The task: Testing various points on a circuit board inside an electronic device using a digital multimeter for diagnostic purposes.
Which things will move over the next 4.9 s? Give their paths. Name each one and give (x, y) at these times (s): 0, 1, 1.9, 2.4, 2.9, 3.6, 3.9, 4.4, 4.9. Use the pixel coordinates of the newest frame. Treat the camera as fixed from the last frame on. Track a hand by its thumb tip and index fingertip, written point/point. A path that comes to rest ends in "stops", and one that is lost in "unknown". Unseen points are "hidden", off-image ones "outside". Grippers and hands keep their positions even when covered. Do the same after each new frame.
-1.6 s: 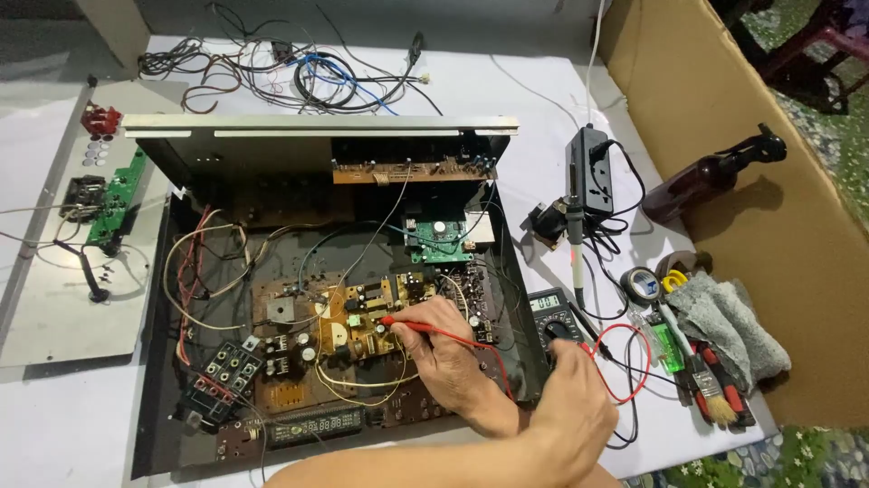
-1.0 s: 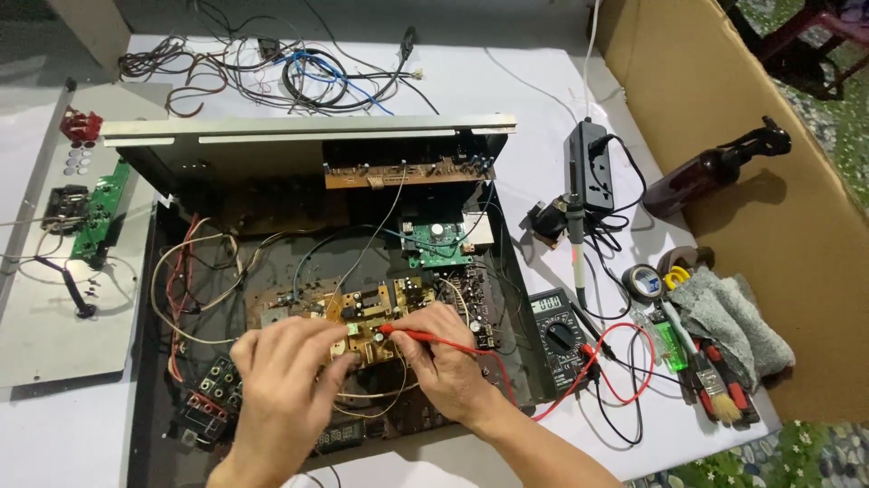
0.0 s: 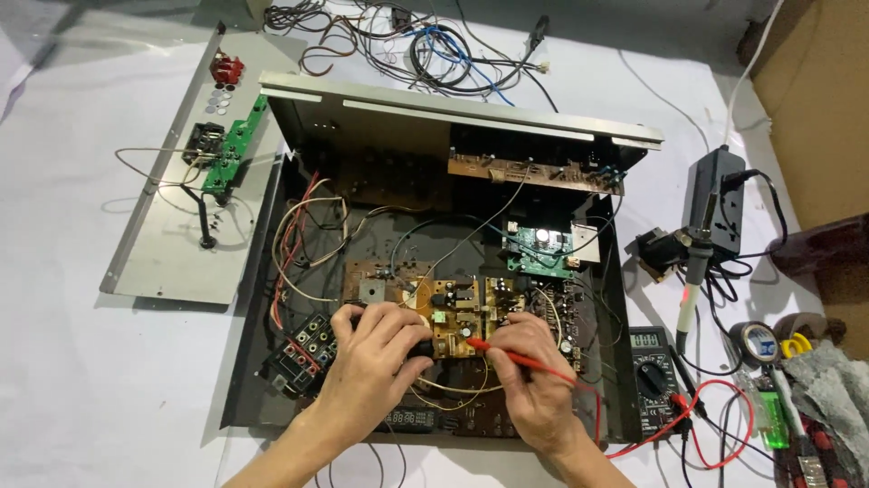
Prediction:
red multimeter test probe: (505, 354) (492, 358) (493, 360) (491, 360) (501, 356) (474, 353) (477, 354) (562, 325) (570, 322)
left hand: (428, 361)/(426, 338) (426, 360)/(423, 339) (426, 361)/(422, 339) (420, 359)/(421, 339) (421, 360)/(420, 340) (422, 360)/(420, 339) (419, 357)/(419, 340) (442, 371)/(442, 342) (492, 364)/(490, 338)
right hand: (493, 351)/(489, 349) (479, 357)/(475, 352) (481, 357)/(475, 354) (484, 360)/(476, 356) (489, 353)/(482, 352) (465, 360)/(458, 347) (470, 360)/(461, 350) (556, 322)/(551, 319) (558, 316)/(554, 317)

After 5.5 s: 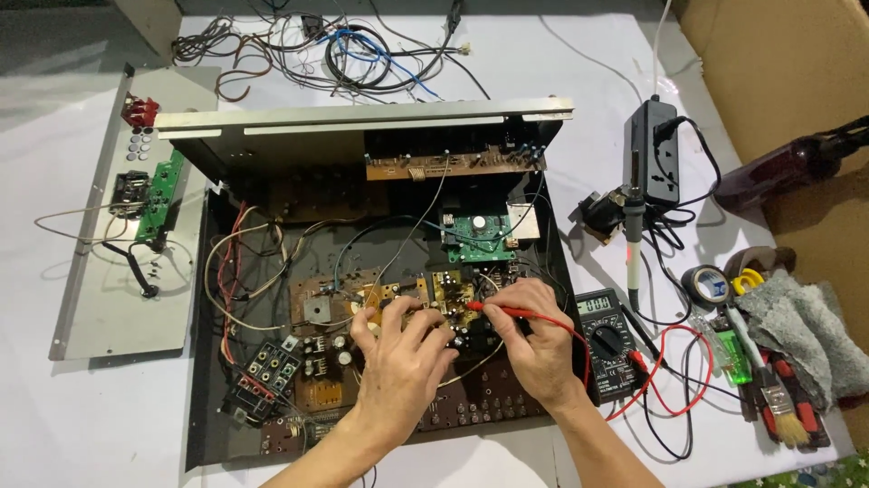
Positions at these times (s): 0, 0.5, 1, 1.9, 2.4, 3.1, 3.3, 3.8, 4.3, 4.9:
right hand: (488, 306)/(487, 309) (489, 307)/(487, 310) (489, 308)/(485, 310) (508, 303)/(501, 310) (490, 308)/(488, 312) (489, 307)/(486, 311) (491, 306)/(487, 313) (498, 306)/(494, 315) (488, 308)/(486, 314) (484, 314)/(482, 319)

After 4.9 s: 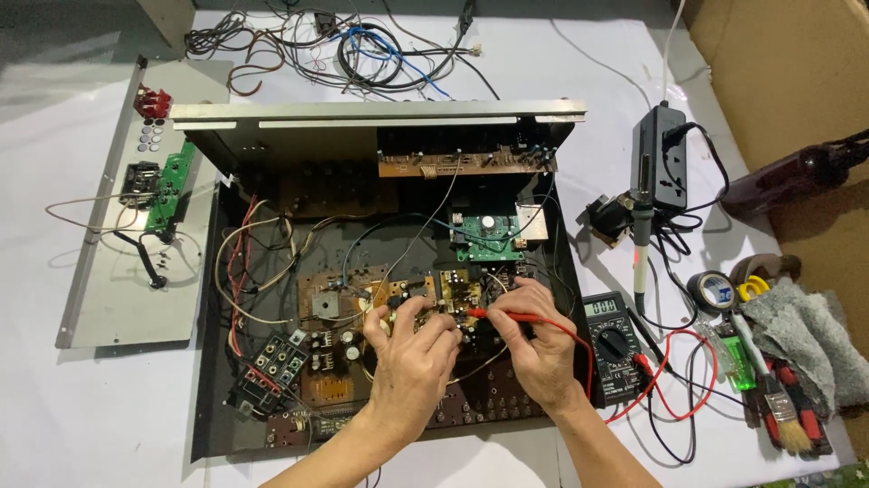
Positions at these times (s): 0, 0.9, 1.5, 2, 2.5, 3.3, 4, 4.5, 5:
red multimeter test probe: (505, 314) (506, 315) (512, 311) (505, 316) (503, 318) (501, 317) (517, 309) (514, 309) (526, 308)
right hand: (493, 312)/(490, 317) (495, 310)/(490, 318) (496, 308)/(495, 312) (491, 312)/(489, 319) (486, 315)/(485, 317) (483, 315)/(482, 319) (508, 305)/(502, 309) (501, 306)/(499, 310) (517, 301)/(508, 316)

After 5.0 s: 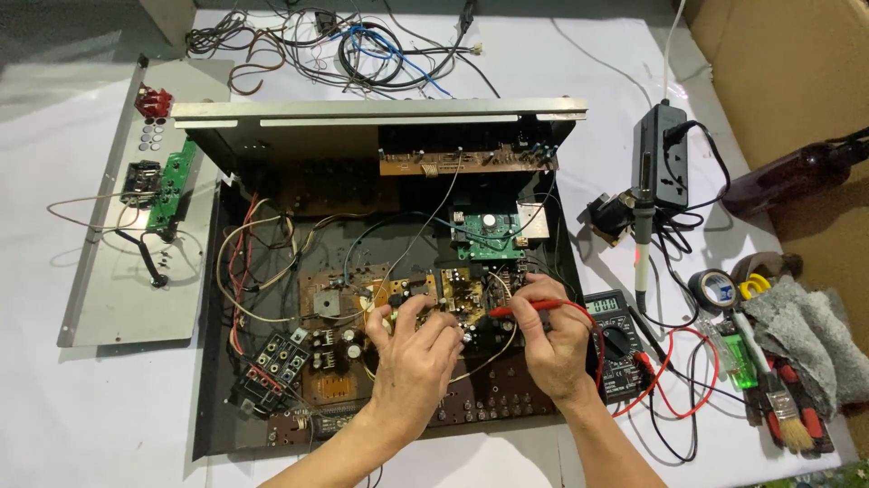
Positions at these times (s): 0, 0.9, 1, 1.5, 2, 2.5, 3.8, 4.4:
red multimeter test probe: (527, 306) (520, 320) (518, 320) (515, 318) (509, 323) (504, 324) stops
left hand: (453, 343)/(452, 341) (455, 379)/(456, 368) (455, 380)/(454, 366) stops
right hand: (518, 299)/(509, 314) (508, 314)/(506, 324) (505, 314)/(504, 327) (504, 314)/(501, 324) (494, 323)/(490, 323) stops

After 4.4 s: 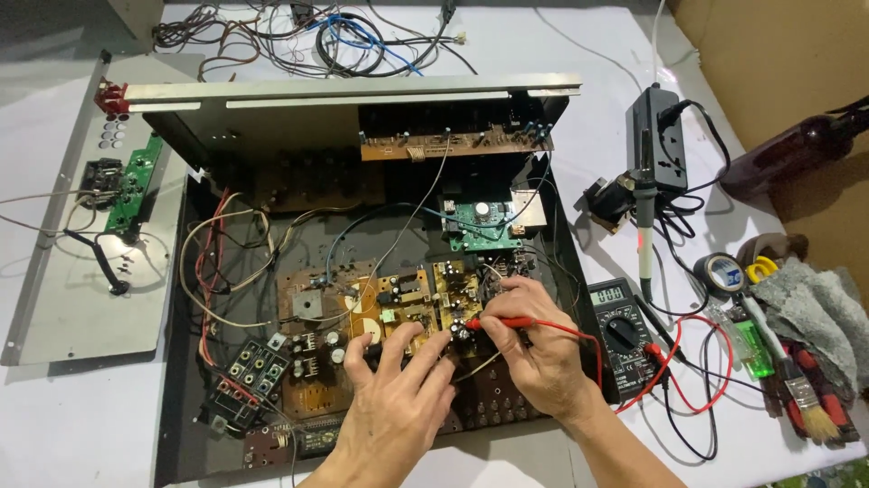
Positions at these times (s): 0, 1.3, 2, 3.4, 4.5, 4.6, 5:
red multimeter test probe: (504, 323) (495, 306) (503, 316) (510, 310) (523, 294) (527, 304) (516, 321)
left hand: (449, 389)/(446, 367) (447, 351)/(444, 337) (456, 362)/(449, 341) (450, 344)/(442, 343) (451, 338)/(444, 339) stops
right hand: (490, 320)/(486, 325) (480, 307)/(475, 310) (489, 322)/(482, 316) (506, 306)/(497, 317) (518, 291)/(507, 292) (518, 298)/(511, 312) (499, 317)/(494, 326)

